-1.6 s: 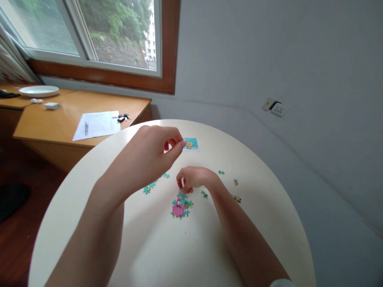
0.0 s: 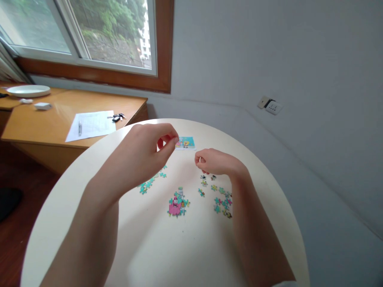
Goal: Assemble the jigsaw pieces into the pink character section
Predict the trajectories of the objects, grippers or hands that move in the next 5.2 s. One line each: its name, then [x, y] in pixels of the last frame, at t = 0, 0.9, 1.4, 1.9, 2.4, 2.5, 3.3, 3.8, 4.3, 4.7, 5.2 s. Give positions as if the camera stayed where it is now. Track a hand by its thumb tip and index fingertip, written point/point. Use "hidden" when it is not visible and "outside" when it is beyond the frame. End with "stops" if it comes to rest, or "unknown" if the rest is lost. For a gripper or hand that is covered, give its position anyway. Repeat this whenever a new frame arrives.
pink character jigsaw section: [178, 205] [178, 205] [178, 205] [178, 205] [178, 205] [178, 205] [178, 205] [179, 206] [185, 195] stops
pale teal jigsaw piece: [180, 190] [180, 190] [180, 190] [180, 190] [180, 190] [180, 190] [180, 190] [182, 185] stops
left hand: [174, 142]/[176, 150] [171, 133]/[175, 139] [171, 134]/[176, 135] [167, 139]/[177, 143] [172, 141]/[178, 146] [172, 140]/[178, 143] [184, 164]/[187, 163] [177, 215]/[183, 192] [186, 201]/[186, 184] [184, 198]/[188, 198] [183, 201]/[190, 198]
right hand: [202, 167]/[197, 169] [218, 160]/[214, 164] [217, 159]/[212, 164] [218, 158]/[212, 165] [219, 163]/[211, 167] [218, 164]/[211, 167] [204, 199]/[197, 192] [201, 194]/[198, 191] [203, 193]/[200, 190] [202, 191]/[199, 187] [203, 191]/[199, 187]

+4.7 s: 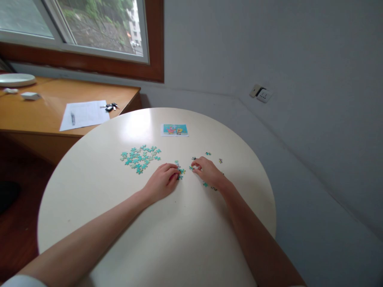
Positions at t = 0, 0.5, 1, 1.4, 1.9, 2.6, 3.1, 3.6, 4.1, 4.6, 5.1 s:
teal and green jigsaw piece: [191, 168] [192, 168] [190, 167] [192, 167] [190, 168] [189, 169] [191, 158] [190, 157] [186, 169] [182, 172] [182, 172]
right hand: [194, 170]/[191, 168] [195, 171]/[191, 168] [193, 170]/[189, 166] [192, 170]/[190, 166] [193, 170]/[190, 166] [193, 170]/[188, 168] [189, 160]/[188, 160] [189, 159]/[187, 152] [185, 167]/[183, 165] [184, 175]/[181, 173] [183, 175]/[184, 174]

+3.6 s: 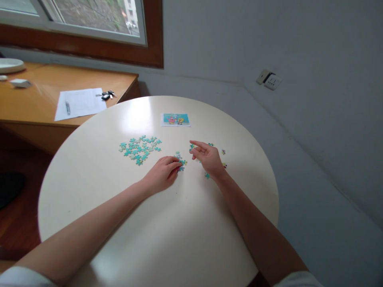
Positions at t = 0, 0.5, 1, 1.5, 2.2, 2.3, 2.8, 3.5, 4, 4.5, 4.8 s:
teal and green jigsaw piece: [192, 147] [187, 160] [183, 163] stops
left hand: [177, 169]/[184, 167] [176, 170]/[185, 167] [176, 170]/[185, 167] [177, 170]/[184, 167] [177, 170]/[184, 167] [177, 170]/[185, 167] [175, 171]/[185, 167] [176, 170]/[185, 168] [175, 167]/[180, 162] [166, 164]/[169, 167] [167, 164]/[171, 163]
right hand: [190, 150]/[188, 142] [187, 158]/[184, 156] [185, 166]/[182, 164] [184, 166]/[185, 165] [184, 166]/[185, 167] [184, 166]/[185, 167] [184, 166]/[185, 167] [189, 162]/[186, 164] [198, 154]/[193, 153] [202, 153]/[197, 152] [207, 153]/[202, 153]

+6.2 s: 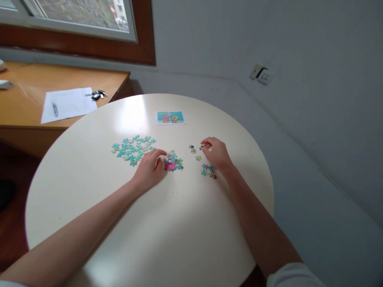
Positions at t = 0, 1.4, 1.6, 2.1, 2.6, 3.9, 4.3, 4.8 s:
left hand: [160, 161]/[167, 157] [164, 165]/[174, 163] [164, 165]/[174, 163] [167, 165]/[175, 163] [168, 166]/[176, 163] [168, 165]/[175, 162] [171, 164]/[175, 161] [175, 170]/[180, 159]
right hand: [206, 148]/[200, 146] [198, 160]/[199, 158] [198, 160]/[198, 158] [204, 160]/[195, 160] [203, 159]/[194, 160] [208, 165]/[206, 164] stops

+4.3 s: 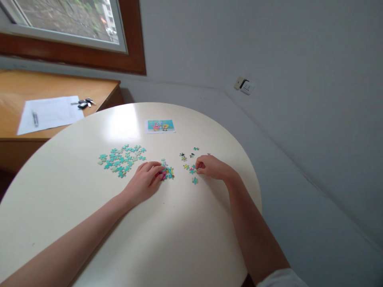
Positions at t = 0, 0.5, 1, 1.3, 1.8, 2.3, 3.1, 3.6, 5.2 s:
pink character jigsaw section: [166, 172] [167, 174] [162, 184] [159, 201] [155, 270] outside stops
yellow and dark patterned jigsaw piece: [197, 168] [196, 167] [196, 152] [199, 156] [203, 168] [200, 165] [198, 168] [196, 177] [168, 195]
left hand: [161, 174]/[166, 170] [166, 180]/[171, 168] [160, 180]/[168, 174] [158, 188]/[167, 182] [155, 207]/[165, 199] [125, 189]/[134, 180] [129, 194]/[138, 184] [132, 203]/[141, 194] [138, 202]/[145, 196]
right hand: [199, 172]/[197, 172] [197, 173]/[195, 172] [196, 152]/[193, 151] [201, 158]/[197, 155] [205, 173]/[198, 168] [205, 171]/[196, 165] [202, 173]/[194, 167] [200, 181]/[191, 175] [168, 197]/[164, 195]

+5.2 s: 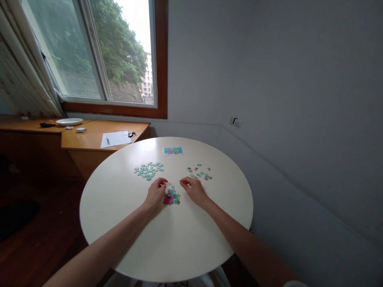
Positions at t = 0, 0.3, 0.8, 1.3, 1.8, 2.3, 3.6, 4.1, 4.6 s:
left hand: [163, 185]/[167, 183] [165, 181]/[168, 178] [167, 184]/[170, 182] [167, 188]/[171, 186] [169, 187]/[172, 185] [167, 188]/[172, 187] [171, 189]/[174, 190] [173, 193]/[172, 187] [171, 192]/[172, 187]

